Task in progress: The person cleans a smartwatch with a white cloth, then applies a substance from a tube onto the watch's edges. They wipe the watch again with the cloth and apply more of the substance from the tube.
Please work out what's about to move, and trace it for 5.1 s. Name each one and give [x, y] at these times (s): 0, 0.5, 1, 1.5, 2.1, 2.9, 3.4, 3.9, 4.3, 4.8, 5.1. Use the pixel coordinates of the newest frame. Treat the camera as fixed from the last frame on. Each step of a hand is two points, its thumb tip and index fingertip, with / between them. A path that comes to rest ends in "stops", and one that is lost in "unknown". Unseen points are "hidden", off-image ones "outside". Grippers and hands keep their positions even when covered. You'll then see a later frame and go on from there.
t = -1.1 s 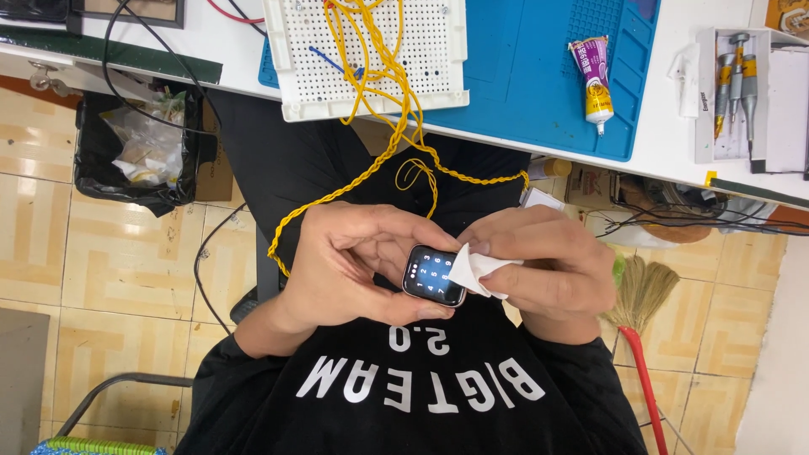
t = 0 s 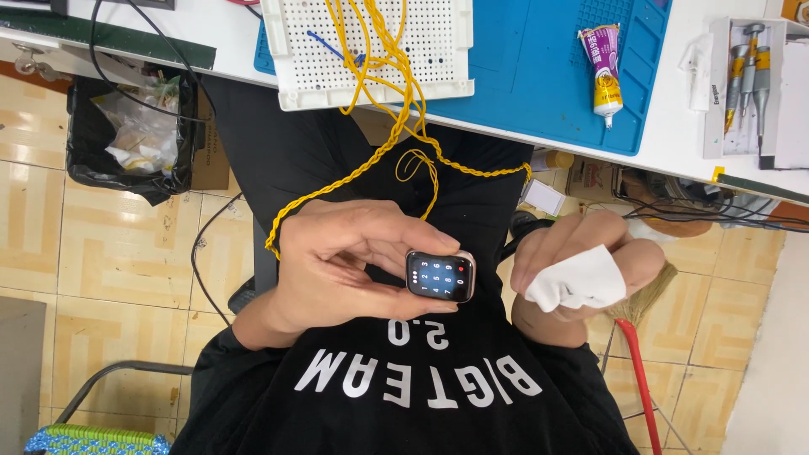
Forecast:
smartwatch: [440, 276] [440, 277] [445, 274] [454, 266] [436, 254] [435, 257] [438, 254] [447, 266] [446, 266] [438, 255] [428, 192]
white cloth: [576, 281] [568, 290] [503, 285] [492, 260] [478, 248] [476, 259] [484, 272] [494, 289] [493, 286] [488, 270] [603, 108]
left hand: [448, 315]/[444, 240] [450, 313]/[443, 242] [460, 294]/[441, 247] [457, 281]/[451, 246] [448, 270]/[434, 234] [450, 271]/[434, 237] [455, 292]/[437, 221] [462, 311]/[449, 227] [459, 302]/[443, 232] [459, 289]/[435, 221] [444, 221]/[426, 166]
right hand: [583, 296]/[596, 288] [542, 311]/[583, 291] [504, 294]/[520, 287] [481, 265]/[499, 254] [474, 247]/[481, 236] [470, 252]/[478, 247] [480, 273]/[490, 263] [488, 290]/[501, 277] [488, 286]/[493, 272] [482, 267]/[492, 252] [603, 85]/[610, 89]

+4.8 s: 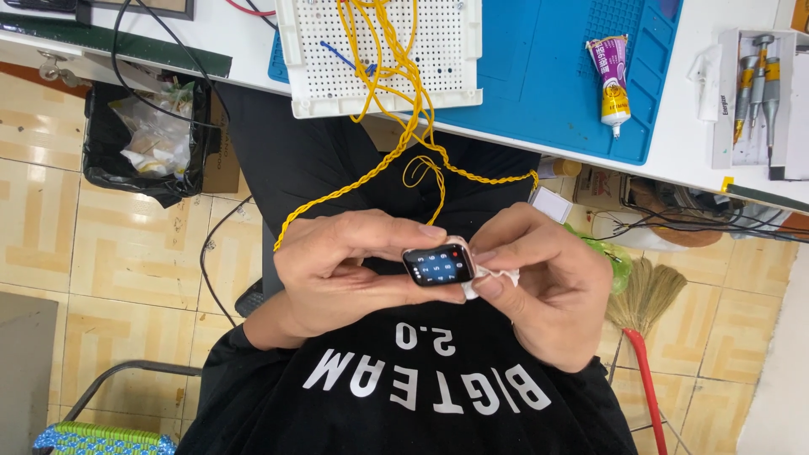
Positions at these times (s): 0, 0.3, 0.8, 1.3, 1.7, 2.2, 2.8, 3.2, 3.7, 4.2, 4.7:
smartwatch: [437, 264] [430, 202] [444, 193] [460, 209] [472, 273] [472, 302] [472, 302] [468, 299] [470, 292] [468, 293] [462, 293]
white cloth: [487, 279] [603, 121] [557, 35] stops
purple and yellow glue tube: [613, 83] [613, 83] [610, 83] [667, 87] [646, 317] [582, 358] [578, 358] [576, 358] [573, 347] [571, 345] [563, 345]
left hand: [458, 298]/[435, 231] [445, 230]/[427, 177] [467, 233]/[451, 171] [461, 245]/[466, 168] [489, 296]/[471, 244] [486, 319]/[464, 283] [480, 317]/[460, 289] [477, 319]/[452, 285] [480, 317]/[456, 283] [479, 312]/[458, 280] [482, 311]/[452, 274]
right hand: [481, 277]/[491, 262] [604, 98]/[611, 103] [583, 102]/[626, 79] [646, 119]/[660, 79] [642, 326]/[651, 278] [570, 324]/[520, 280] [561, 326]/[514, 278] [561, 325]/[516, 274] [560, 309]/[515, 268] [558, 302]/[509, 265] [552, 308]/[511, 262]

